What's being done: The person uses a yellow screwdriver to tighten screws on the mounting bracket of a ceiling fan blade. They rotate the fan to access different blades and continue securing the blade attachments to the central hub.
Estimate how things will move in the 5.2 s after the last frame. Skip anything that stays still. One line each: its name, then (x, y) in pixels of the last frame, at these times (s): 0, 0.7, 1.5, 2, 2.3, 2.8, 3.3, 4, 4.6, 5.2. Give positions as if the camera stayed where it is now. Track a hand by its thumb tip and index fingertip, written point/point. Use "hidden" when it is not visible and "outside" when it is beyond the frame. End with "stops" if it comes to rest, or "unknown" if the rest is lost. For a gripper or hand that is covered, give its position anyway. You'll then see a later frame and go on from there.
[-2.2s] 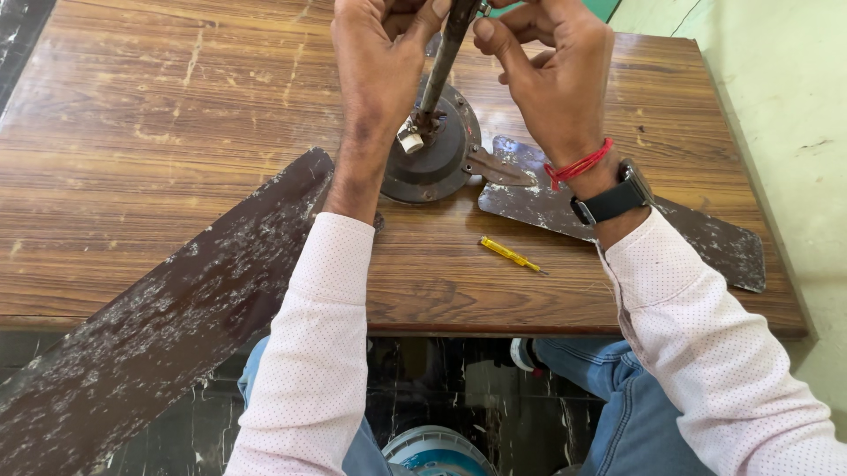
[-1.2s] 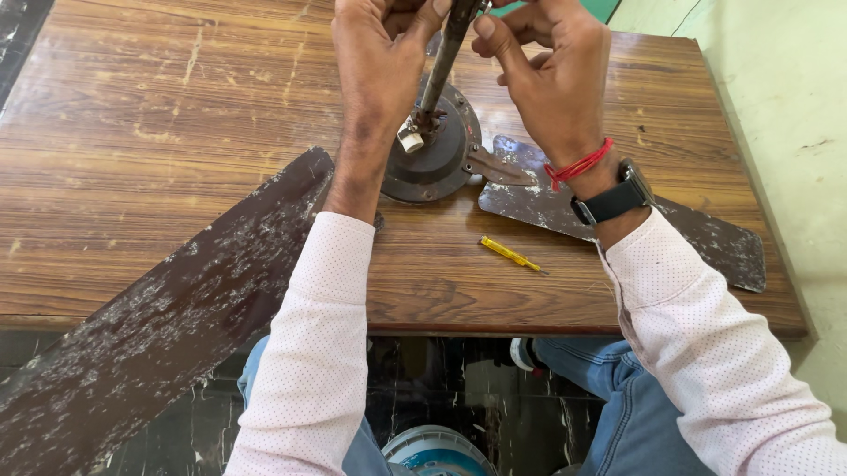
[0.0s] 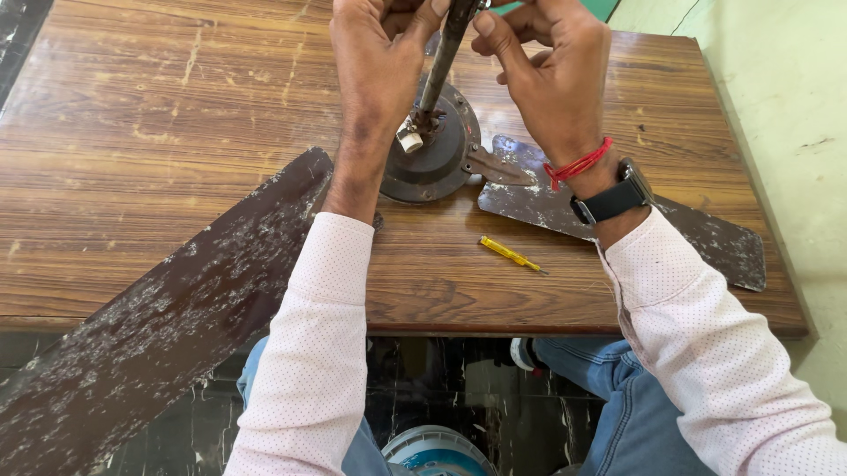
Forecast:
left hand: outside outside outside (436, 10)/outside (436, 12)/outside (439, 10)/outside (441, 13)/outside (441, 20)/(447, 4) (441, 21)/(448, 6) (444, 24)/(449, 11)

